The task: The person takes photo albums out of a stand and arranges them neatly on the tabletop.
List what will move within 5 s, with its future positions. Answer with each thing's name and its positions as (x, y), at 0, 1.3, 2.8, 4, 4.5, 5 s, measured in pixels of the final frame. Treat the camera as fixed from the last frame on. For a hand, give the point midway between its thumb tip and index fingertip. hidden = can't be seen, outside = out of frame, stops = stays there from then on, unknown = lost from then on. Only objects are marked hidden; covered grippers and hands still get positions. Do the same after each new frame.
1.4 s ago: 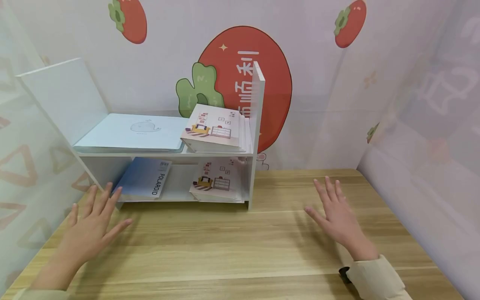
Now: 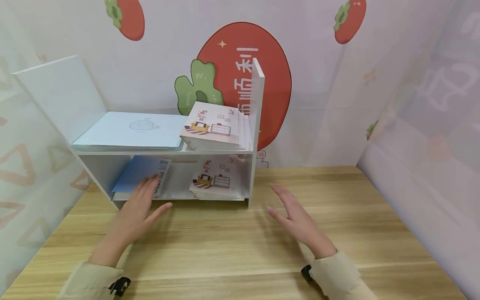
stack of cream illustrated photo albums: (217, 176) (217, 176) (215, 180) (215, 184) stops
left hand: (164, 191) (192, 182) (192, 190) (194, 192) stops
right hand: (270, 198) (240, 198) (233, 200) stops

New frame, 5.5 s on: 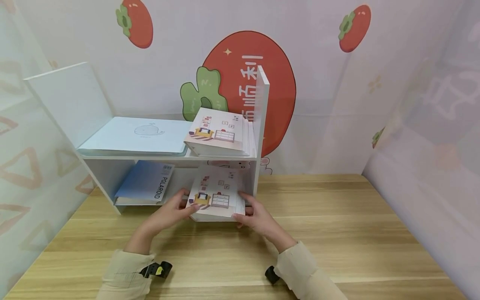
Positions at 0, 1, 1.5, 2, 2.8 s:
stack of cream illustrated photo albums: (217, 192) (213, 191) (211, 195) (206, 200) (192, 211)
left hand: (196, 202) (191, 205) (186, 209) (180, 215) (162, 230)
right hand: (236, 205) (233, 205) (230, 209) (225, 215) (214, 225)

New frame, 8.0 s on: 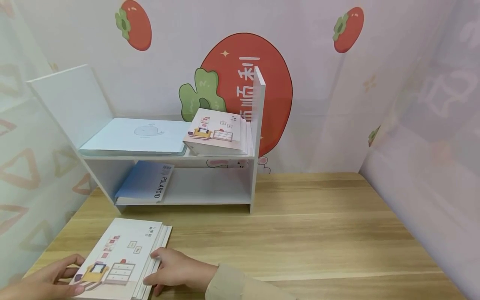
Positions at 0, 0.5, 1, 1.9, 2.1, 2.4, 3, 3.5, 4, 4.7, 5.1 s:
right hand: (143, 272) (143, 275) (154, 257) (170, 220) (171, 217) (172, 208) (165, 201) stops

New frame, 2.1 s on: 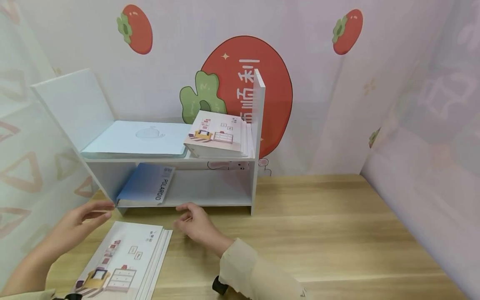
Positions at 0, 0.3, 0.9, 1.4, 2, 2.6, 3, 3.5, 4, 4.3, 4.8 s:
blue Polaroid photo album: (146, 184) (146, 184) (146, 184) (146, 184) (147, 184) (146, 189) stops
left hand: (109, 212) (117, 199) (119, 190) (122, 188) (122, 190) (119, 195) (118, 198) (119, 201) (121, 204) stops
right hand: (172, 219) (173, 210) (166, 203) (164, 201) (160, 201) (162, 204) (162, 202) (163, 202) (165, 203) (166, 204) (169, 202)

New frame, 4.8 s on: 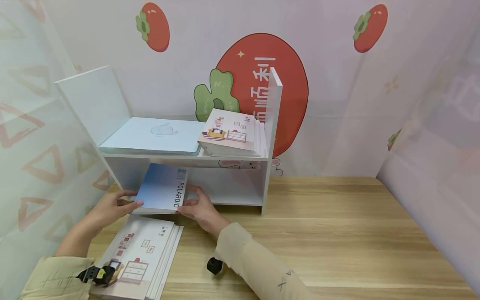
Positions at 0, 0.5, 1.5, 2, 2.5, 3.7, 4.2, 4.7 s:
blue Polaroid photo album: (161, 187) (165, 187) (174, 188) (178, 189) (182, 193) (191, 202) (196, 210) (197, 216)
left hand: (138, 199) (140, 199) (148, 205) (153, 206) (157, 209) (165, 220) (170, 227) (171, 235)
right hand: (181, 199) (185, 198) (196, 198) (201, 199) (205, 201) (214, 210) (219, 219) (221, 225)

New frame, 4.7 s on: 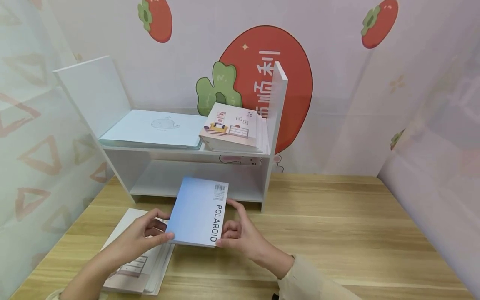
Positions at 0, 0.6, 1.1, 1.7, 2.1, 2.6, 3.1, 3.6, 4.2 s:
blue Polaroid photo album: (197, 212) (199, 221) (200, 232) (200, 241) (199, 248) (199, 252) (199, 255) stops
left hand: (171, 229) (172, 238) (171, 250) (171, 259) (171, 266) (171, 270) (170, 273) stops
right hand: (221, 221) (224, 228) (225, 238) (224, 248) (225, 254) (224, 257) (223, 260) (223, 262) (225, 264)

